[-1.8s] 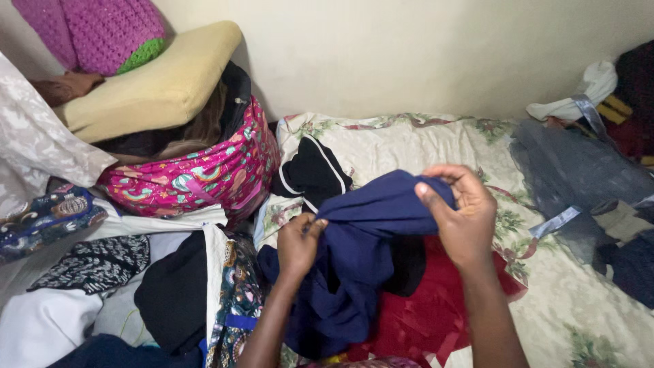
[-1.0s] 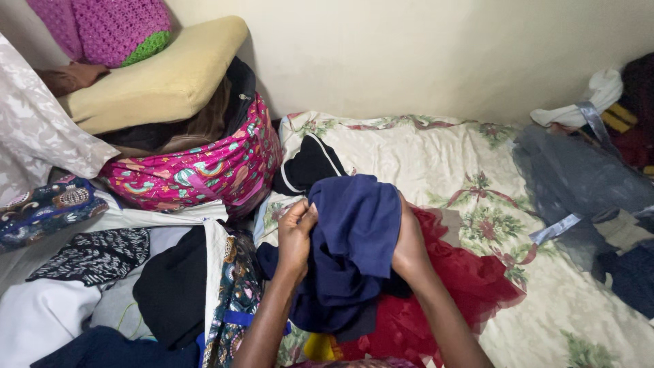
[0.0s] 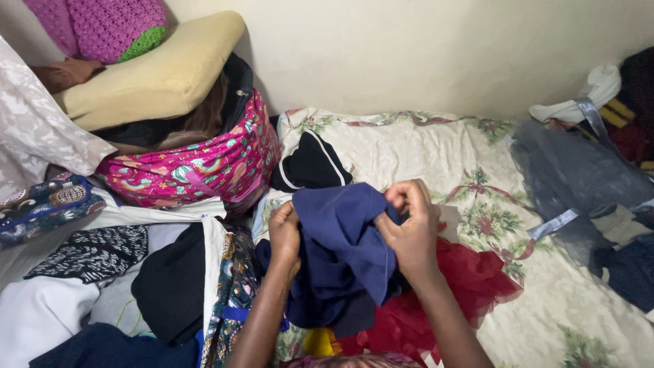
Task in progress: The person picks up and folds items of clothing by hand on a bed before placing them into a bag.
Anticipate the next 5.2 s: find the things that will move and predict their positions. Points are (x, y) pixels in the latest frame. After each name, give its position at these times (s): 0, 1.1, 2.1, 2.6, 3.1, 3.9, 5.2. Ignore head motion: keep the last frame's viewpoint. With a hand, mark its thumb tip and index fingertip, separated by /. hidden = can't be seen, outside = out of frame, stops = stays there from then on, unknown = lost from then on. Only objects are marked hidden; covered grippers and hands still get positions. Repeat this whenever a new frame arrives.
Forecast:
navy blue trousers: (339, 247) (338, 251) (326, 242) (342, 236) (379, 237) (337, 244) (339, 239)
left hand: (299, 210)/(309, 205) (311, 202)/(328, 204) (320, 201)/(316, 179) (308, 195)/(300, 191) (336, 228)/(349, 250) (322, 226)/(329, 184) (289, 191)/(290, 177)
right hand: (380, 208)/(391, 200) (344, 224)/(352, 189) (371, 207)/(363, 197) (402, 189)/(404, 176) (449, 208)/(437, 195) (397, 207)/(375, 196) (406, 214)/(398, 190)

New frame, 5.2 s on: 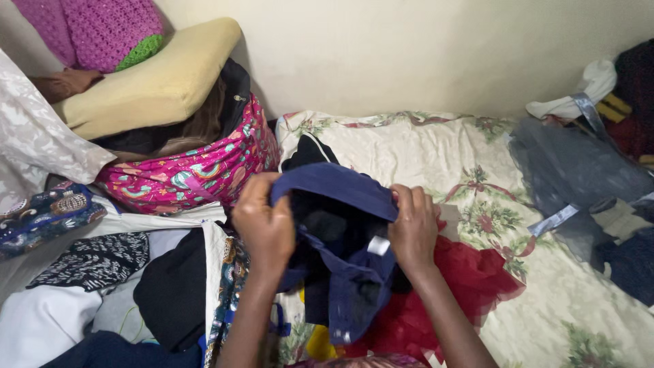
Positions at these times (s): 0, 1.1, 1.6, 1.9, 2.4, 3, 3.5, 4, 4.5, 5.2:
navy blue trousers: (335, 240) (317, 238) (352, 228) (349, 230) (336, 248) (339, 250) (334, 255) (336, 254) (332, 250) (335, 257)
left hand: (284, 194)/(283, 181) (248, 210)/(233, 188) (356, 254)/(347, 220) (353, 254)/(340, 246) (326, 228)/(333, 223) (340, 243)/(331, 238) (325, 237)/(322, 241) (333, 239)/(327, 240) (298, 226)/(290, 228) (332, 236)/(325, 232)
right hand: (401, 213)/(392, 189) (409, 179)/(412, 165) (384, 188)/(387, 164) (376, 202)/(388, 150) (339, 263)/(347, 225) (351, 243)/(356, 230) (344, 243)/(348, 233) (343, 248)/(349, 244) (360, 251)/(367, 248) (338, 247)/(351, 246)

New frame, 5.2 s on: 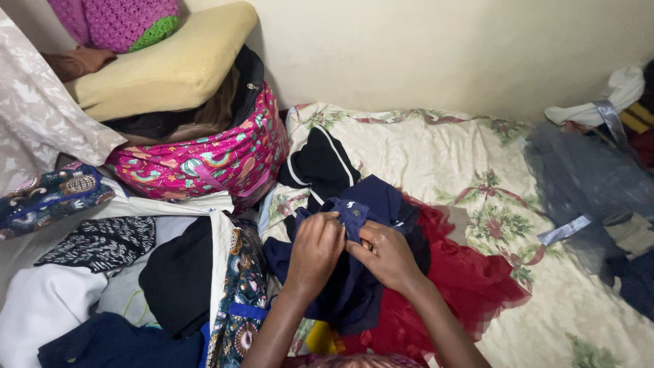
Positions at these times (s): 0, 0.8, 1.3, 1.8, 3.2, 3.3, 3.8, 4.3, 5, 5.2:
left hand: (344, 232)/(338, 228) (343, 229)/(349, 231) (349, 234)/(347, 236) (354, 243)/(352, 244) (349, 235)/(351, 216) (345, 233)/(351, 214) (344, 234)/(346, 213) (348, 235)/(347, 215) (344, 226)/(348, 215) (345, 228)/(349, 216)
right hand: (349, 244)/(362, 243) (354, 250)/(357, 236) (371, 216)/(362, 226) (366, 220)/(360, 225) (364, 230)/(361, 225) (363, 232)/(361, 226) (352, 240)/(361, 237) (365, 228)/(369, 229) (362, 232)/(363, 228) (357, 235)/(360, 231)

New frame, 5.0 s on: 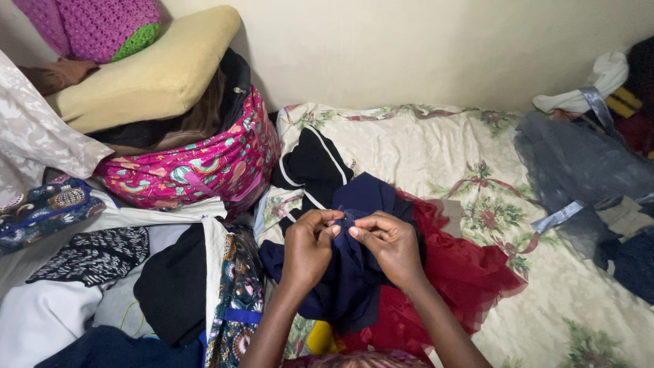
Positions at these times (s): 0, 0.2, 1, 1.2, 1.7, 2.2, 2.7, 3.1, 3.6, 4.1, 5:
navy blue trousers: (345, 254) (345, 253) (345, 252) (345, 252) (349, 254) (349, 268) (360, 249) (373, 246) (335, 247) (334, 254) (324, 242)
left hand: (336, 227)/(339, 215) (337, 229)/(340, 216) (337, 226)/(334, 219) (337, 229)/(333, 222) (332, 260)/(315, 252) (340, 309)/(316, 290) (357, 316)/(359, 280) (354, 280)/(351, 264) (247, 208)/(245, 205) (280, 203)/(278, 198) (217, 226)/(241, 218)
right hand: (355, 232)/(355, 227) (350, 234)/(352, 231) (349, 230)/(351, 229) (346, 231)/(352, 231) (364, 227)/(359, 220) (358, 270)/(335, 260) (387, 229)/(384, 225) (415, 211)/(420, 211) (455, 234)/(416, 218) (394, 253)/(390, 233) (421, 211)/(431, 199)

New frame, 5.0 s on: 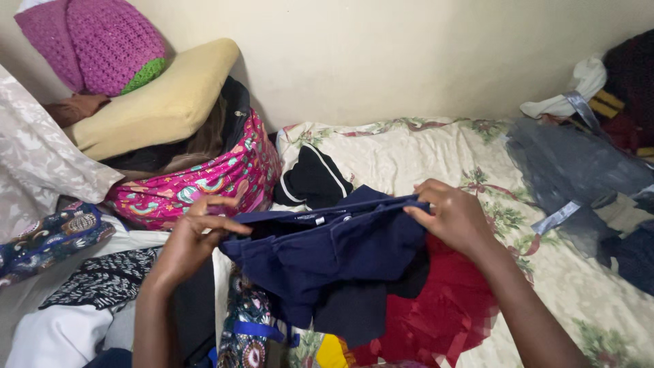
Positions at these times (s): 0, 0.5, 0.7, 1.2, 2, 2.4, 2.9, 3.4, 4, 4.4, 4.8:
navy blue trousers: (322, 250) (339, 237) (335, 212) (345, 230) (315, 205) (319, 207) (337, 236) (341, 222) (324, 237) (325, 233) (334, 251)
left hand: (220, 241)/(242, 232) (270, 261)/(261, 253) (223, 222)/(243, 207) (264, 232)/(250, 224) (201, 165)/(200, 157) (194, 173)/(191, 160) (202, 235)/(192, 213) (283, 164)/(280, 160) (330, 185)/(328, 178) (306, 192)/(309, 194) (272, 214)/(262, 205)
right hand: (411, 215)/(420, 204) (435, 165)/(440, 160) (461, 126)/(465, 117) (447, 161)/(453, 149) (434, 172)/(450, 155) (454, 163)/(475, 174) (499, 201)/(532, 196) (403, 144)/(427, 128) (326, 224)/(339, 170) (318, 228)/(319, 188) (319, 272)/(305, 236)

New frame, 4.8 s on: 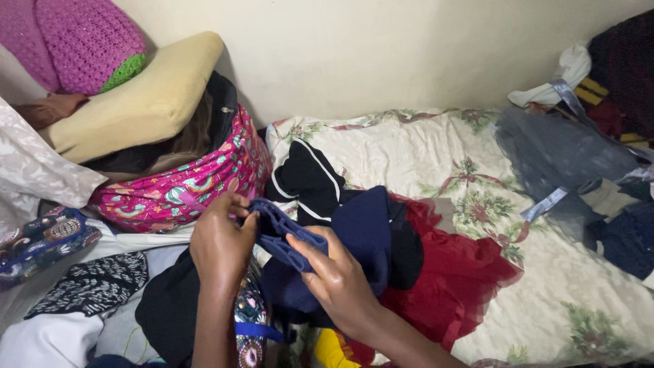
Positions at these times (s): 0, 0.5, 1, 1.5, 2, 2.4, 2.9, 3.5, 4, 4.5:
navy blue trousers: (322, 250) (314, 271) (308, 270) (299, 264) (310, 268) (323, 266) (319, 262) (322, 206) (344, 216) (353, 218)
left hand: (256, 214)/(245, 204) (277, 237)/(261, 230) (276, 235)/(262, 236) (253, 210)/(241, 218) (276, 231)/(253, 227) (324, 273)/(321, 233) (310, 242)/(302, 230) (339, 246)/(324, 233) (302, 199)/(267, 163) (304, 184)/(305, 158)
right hand: (306, 274)/(291, 237) (323, 277)/(303, 245) (331, 269)/(321, 244) (331, 273)/(331, 258) (339, 265)/(343, 254) (342, 264)/(349, 254) (326, 268)/(342, 241) (352, 124)/(356, 107) (382, 141)/(380, 123) (463, 144)/(487, 79)

